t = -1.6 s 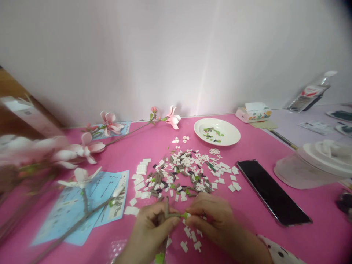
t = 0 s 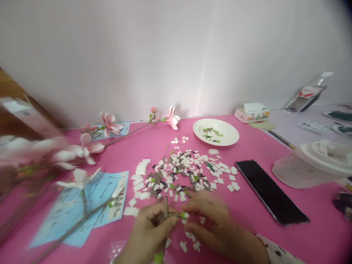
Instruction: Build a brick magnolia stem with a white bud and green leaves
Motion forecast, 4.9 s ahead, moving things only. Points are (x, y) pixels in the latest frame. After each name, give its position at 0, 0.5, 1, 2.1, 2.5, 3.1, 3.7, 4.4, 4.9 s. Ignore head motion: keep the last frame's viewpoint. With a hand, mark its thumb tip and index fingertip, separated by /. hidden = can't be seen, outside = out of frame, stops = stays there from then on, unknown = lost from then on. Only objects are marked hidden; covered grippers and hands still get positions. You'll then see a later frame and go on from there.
brown brick stem with white bud and green leaves: (167, 216) (168, 217) (167, 216) (169, 218) (169, 218) (169, 220) (169, 221) (170, 224) (170, 225)
left hand: (180, 217)/(178, 221) (181, 219)/(180, 224) (181, 218)/(177, 225) (182, 220)/(169, 231) (182, 221)/(175, 230) (184, 223)/(178, 231) (183, 223)/(176, 231) (180, 229)/(167, 237) (182, 228)/(168, 237)
right hand: (185, 221)/(186, 212) (184, 222)/(186, 218) (185, 223)/(184, 213) (184, 225)/(185, 218) (183, 228)/(187, 217) (184, 227)/(186, 221) (184, 225)/(188, 224) (185, 230)/(191, 228) (185, 232)/(189, 229)

